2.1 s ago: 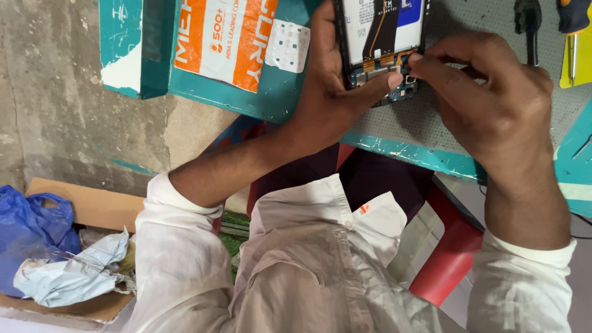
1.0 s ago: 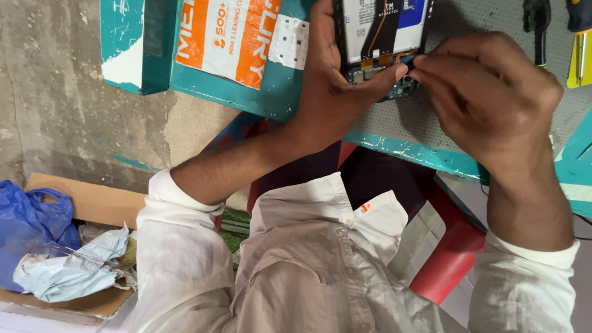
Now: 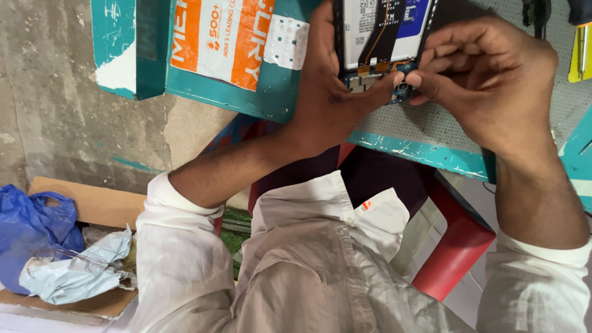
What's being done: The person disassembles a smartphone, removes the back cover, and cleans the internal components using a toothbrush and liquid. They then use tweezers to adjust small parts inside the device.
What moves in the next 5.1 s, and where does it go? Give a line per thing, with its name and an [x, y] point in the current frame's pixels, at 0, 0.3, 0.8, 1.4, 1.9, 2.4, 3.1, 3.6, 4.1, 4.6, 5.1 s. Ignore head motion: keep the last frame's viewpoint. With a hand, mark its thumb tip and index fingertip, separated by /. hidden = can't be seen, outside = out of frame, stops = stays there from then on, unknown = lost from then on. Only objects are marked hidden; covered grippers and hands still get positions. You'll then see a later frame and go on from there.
black smartphone with back cover removed: [384, 33] [383, 34] [384, 35] [384, 38] [385, 36] [385, 34] [401, 33] [403, 116] [420, 91] [433, 60] [405, 31]
left hand: [397, 80]/[355, 9] [395, 81]/[360, 9] [396, 83]/[359, 7] [397, 82]/[362, 14] [398, 80]/[363, 11] [398, 78]/[362, 3] [404, 80]/[376, 4] [397, 105]/[401, 86] [388, 82]/outside [400, 77]/outside [381, 41]/outside
right hand: [418, 70]/[430, 41] [414, 65]/[428, 37] [417, 65]/[431, 37] [417, 73]/[431, 44] [417, 71]/[433, 43] [418, 66]/[431, 37] [424, 70]/[451, 45] [446, 95]/[460, 99] [482, 40]/[492, 64] [489, 28]/[496, 50] [440, 45]/[449, 19]

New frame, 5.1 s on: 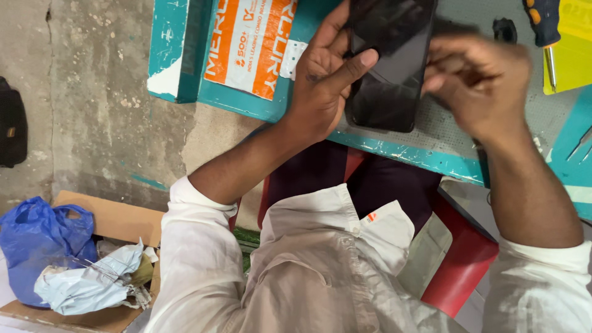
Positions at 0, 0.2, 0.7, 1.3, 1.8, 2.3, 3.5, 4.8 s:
black smartphone with back cover removed: [389, 54] [386, 42] [392, 48] [369, 61] [410, 31] [401, 82] [397, 87] [399, 88]
left hand: [370, 60]/[360, 6] [367, 56]/[350, 4] [400, 94]/[350, 1] [369, 102]/[374, 7] [404, 22]/outside [408, 53]/[428, 44] [413, 57]/[428, 49] [415, 63]/[429, 55]
right hand: [419, 63]/[422, 43] [401, 80]/[422, 43] [403, 88]/[421, 55] [365, 155]/[385, 88] [448, 64]/[440, 37] [490, 54]/[480, 43] [435, 80]/[439, 17] [432, 83]/[439, 23]

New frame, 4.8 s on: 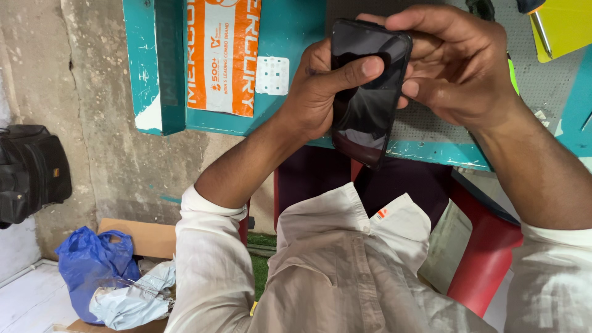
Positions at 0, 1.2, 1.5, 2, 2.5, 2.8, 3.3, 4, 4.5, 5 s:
left hand: [375, 64]/[394, 52] [376, 67]/[391, 61] [376, 69]/[393, 56] [377, 71]/[392, 63] [376, 73]/[390, 64] [378, 72]/[390, 63] [377, 72]/[390, 66] [377, 72]/[390, 63] [374, 68]/[388, 57] [372, 69]/[390, 49]

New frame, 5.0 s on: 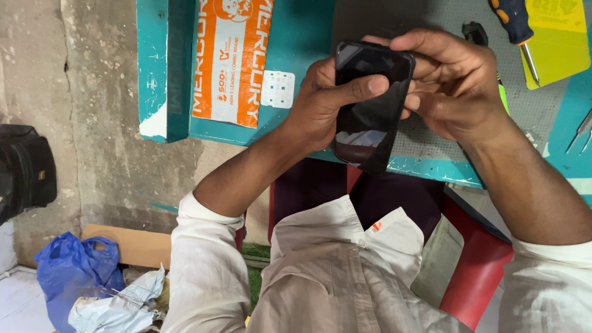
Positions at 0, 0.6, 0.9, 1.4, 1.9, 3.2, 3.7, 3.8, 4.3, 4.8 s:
black smartphone with back cover removed: [372, 104] [371, 103] [372, 103] [357, 126] [360, 111] [359, 109] [361, 106] [361, 106] [362, 101] [360, 92]
left hand: [381, 83]/[396, 66] [380, 81]/[395, 68] [382, 80]/[396, 76] [370, 96]/[381, 84] [373, 74]/[384, 63] [372, 69]/[387, 59] [375, 67]/[388, 58] [373, 68]/[388, 60] [373, 65]/[386, 53] [371, 58]/[384, 48]
right hand: [408, 96]/[400, 46] [408, 94]/[399, 44] [407, 95]/[398, 45] [400, 111]/[380, 58] [399, 89]/[379, 32] [401, 85]/[377, 23] [406, 86]/[382, 21] [406, 87]/[382, 23] [404, 80]/[385, 17] [401, 73]/[383, 12]

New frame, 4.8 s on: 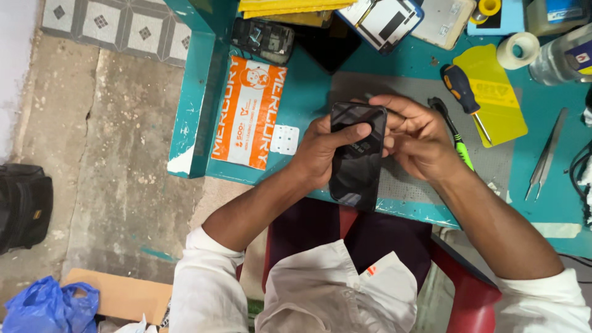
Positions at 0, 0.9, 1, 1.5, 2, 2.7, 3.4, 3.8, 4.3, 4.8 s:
black smartphone with back cover removed: [356, 154] [356, 154] [356, 154] [357, 155] [357, 156] [349, 139] [369, 115] [384, 100] stops
left hand: [365, 130]/[374, 124] [364, 131]/[372, 127] [365, 131]/[373, 127] [364, 132]/[372, 127] [365, 132]/[371, 127] [349, 113]/[357, 106] [318, 105]/[354, 111] [341, 123]/[356, 105] [341, 123]/[355, 107] [339, 122]/[356, 102]
right hand: [387, 143]/[372, 101] [388, 145]/[372, 104] [389, 147]/[373, 103] [389, 148]/[373, 104] [388, 147]/[372, 104] [388, 145]/[371, 115] [381, 154]/[380, 151] [384, 146]/[382, 142] [382, 148]/[389, 154] [382, 148]/[386, 153]

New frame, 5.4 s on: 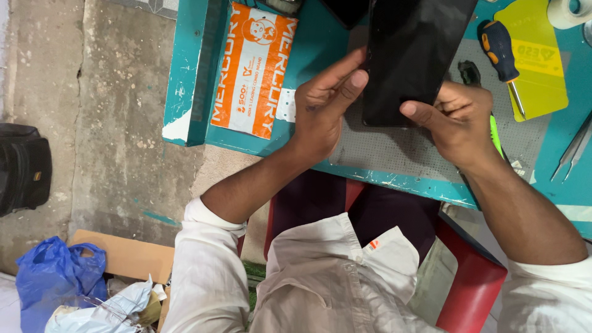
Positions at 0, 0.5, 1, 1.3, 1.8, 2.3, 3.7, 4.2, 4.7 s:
black smartphone with back cover removed: [414, 50] [394, 71] [394, 81] [420, 90] [417, 94] [411, 89] [404, 85] [410, 89] [408, 88]
left hand: [359, 80]/[367, 48] [394, 123]/[375, 43] [346, 77]/[413, 79] [374, 93]/[411, 92] [389, 110]/[406, 98] [384, 107]/[399, 92] [380, 102]/[396, 89] [386, 106]/[396, 100] [386, 105]/[393, 100]
right hand: [406, 107]/[404, 103] [367, 147]/[400, 87] [460, 93]/[467, 54] [443, 92]/[431, 81] [439, 95]/[427, 77] [436, 90]/[450, 48] [419, 92]/[433, 77] [394, 114]/[416, 79] [396, 112]/[410, 82]

